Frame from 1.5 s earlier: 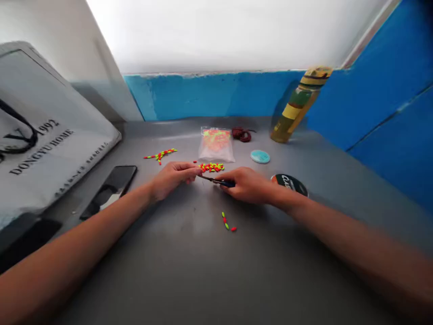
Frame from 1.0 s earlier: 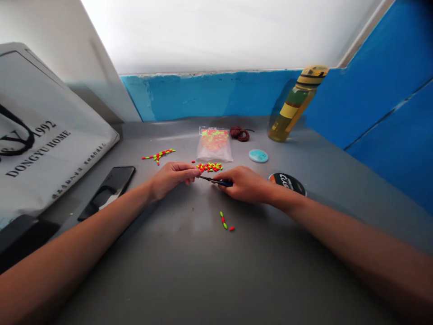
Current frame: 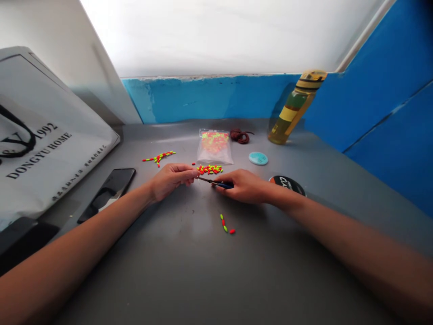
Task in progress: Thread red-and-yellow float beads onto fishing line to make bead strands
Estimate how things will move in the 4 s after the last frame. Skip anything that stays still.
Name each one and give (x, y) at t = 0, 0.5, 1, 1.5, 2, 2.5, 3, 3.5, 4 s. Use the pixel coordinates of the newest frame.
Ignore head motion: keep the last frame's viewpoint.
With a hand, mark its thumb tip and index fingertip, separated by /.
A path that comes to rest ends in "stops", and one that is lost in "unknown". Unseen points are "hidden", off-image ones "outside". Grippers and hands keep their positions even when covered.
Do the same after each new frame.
blue-handled pliers: (221, 184) (221, 185) (221, 185) (223, 184) (225, 176) (224, 183) (224, 185) (223, 179) (223, 176)
left hand: (200, 174)/(199, 177) (198, 171)/(196, 176) (199, 174)/(198, 177) (198, 172)/(196, 175) (199, 176)/(198, 180) (202, 180)/(197, 186) (201, 182)/(195, 187) (204, 177)/(203, 181) (204, 175)/(205, 180)
right hand: (218, 191)/(212, 190) (218, 194)/(210, 189) (217, 192)/(212, 190) (219, 194)/(210, 187) (220, 188)/(211, 181) (219, 193)/(209, 185) (219, 194)/(208, 184) (217, 186)/(206, 179) (219, 183)/(205, 173)

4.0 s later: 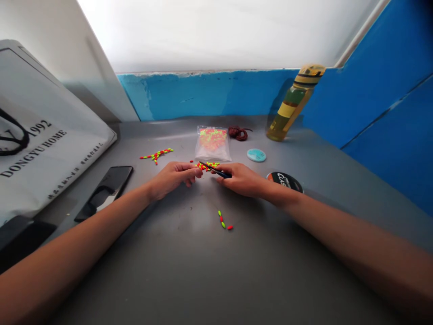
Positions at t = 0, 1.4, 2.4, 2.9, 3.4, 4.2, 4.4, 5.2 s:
blue-handled pliers: (221, 172) (222, 162) stops
left hand: (202, 171)/(203, 177) (202, 170)/(198, 181) (194, 173)/(197, 169) (190, 171)/(193, 173) (191, 172)/(196, 171) (191, 172)/(194, 174) (191, 171)/(193, 174) (189, 167)/(190, 170)
right hand: (217, 179)/(203, 169) (220, 174)/(213, 171) stops

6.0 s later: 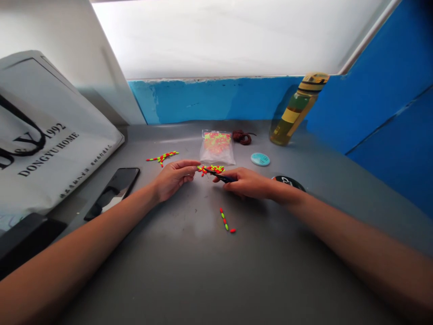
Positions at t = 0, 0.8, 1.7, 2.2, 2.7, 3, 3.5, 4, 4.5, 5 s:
left hand: (199, 169)/(201, 165) (200, 170)/(198, 167) (199, 170)/(199, 166) (199, 170)/(199, 166) (200, 170)/(201, 166) (208, 173)/(207, 163) (209, 175)/(204, 167) (207, 176)/(205, 166) (202, 166)/(202, 170) (205, 170)/(205, 173)

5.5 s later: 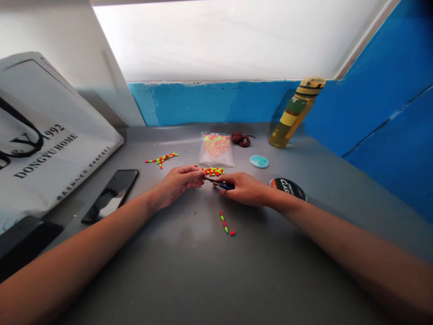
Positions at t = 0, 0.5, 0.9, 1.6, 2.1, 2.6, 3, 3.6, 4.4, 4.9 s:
blue-handled pliers: (224, 184) (237, 160) (213, 210) (206, 208) stops
left hand: (205, 173)/(205, 175) (202, 169)/(200, 171) (196, 162)/(193, 163) (210, 165)/(210, 167) (202, 159)/(200, 163) (208, 172)/(207, 177) (212, 184)/(211, 189) (214, 192)/(211, 194) (213, 195)/(209, 200) (213, 197)/(209, 203)
right hand: (221, 192)/(208, 186) (228, 168)/(233, 158) (190, 213)/(203, 187) (204, 188)/(198, 177) (205, 186)/(202, 190) (213, 205)/(218, 209) (217, 190)/(219, 197) (221, 198)/(223, 200) stops

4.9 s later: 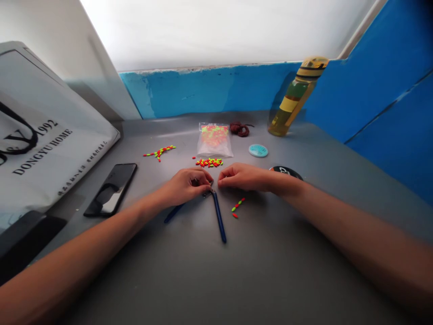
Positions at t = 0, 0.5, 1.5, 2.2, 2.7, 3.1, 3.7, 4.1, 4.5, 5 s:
blue-handled pliers: (206, 200) (206, 200) (197, 217) (239, 140) (229, 160) (223, 170) (221, 171) (221, 165) (229, 148) (229, 147)
short red-and-yellow bead strand: (237, 207) (237, 207) (237, 207) (237, 207) (237, 207) (237, 207) (237, 207) (237, 207) (204, 187) (212, 195)
left hand: (211, 187)/(208, 193) (204, 169)/(201, 171) (200, 162)/(196, 161) (202, 165)/(201, 163) (200, 166)/(200, 163) (203, 168)/(201, 166) (206, 168)/(205, 171) (204, 161)/(206, 171) (209, 172)/(212, 183) (212, 179)/(217, 186)
right hand: (218, 186)/(223, 190) (213, 181)/(219, 186) (212, 221)/(220, 219) (233, 150)/(241, 152) (227, 168)/(219, 159) (225, 177)/(212, 165) (218, 175)/(204, 166) (217, 172)/(206, 164) (223, 154)/(220, 153) (224, 154)/(221, 152)

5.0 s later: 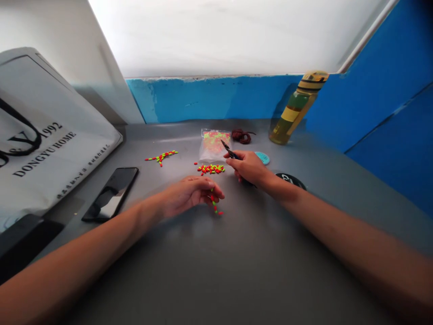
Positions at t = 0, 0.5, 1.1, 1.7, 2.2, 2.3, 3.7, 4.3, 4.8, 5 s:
blue-handled pliers: (231, 154) (230, 155) (230, 157) (229, 158) (228, 159) (228, 160) (227, 164) (226, 166) (225, 175) (225, 176)
short red-and-yellow bead strand: (214, 203) (219, 209) (219, 211) (210, 207) stops
left hand: (215, 186)/(220, 194) (217, 194)/(224, 200) (219, 198)/(226, 199) (204, 174)/(206, 173) (181, 178)/(185, 179) (181, 178)/(185, 178) (200, 177)/(202, 177) (195, 169)/(197, 169) (192, 163)/(193, 162) (194, 164)/(191, 163)
right hand: (227, 161)/(224, 159) (226, 161)/(223, 159) (225, 163)/(222, 159) (225, 164)/(220, 161) (224, 166)/(219, 162) (225, 167)/(219, 162) (221, 170)/(215, 163) (221, 173)/(213, 164) (222, 180)/(208, 168) (222, 181)/(207, 169)

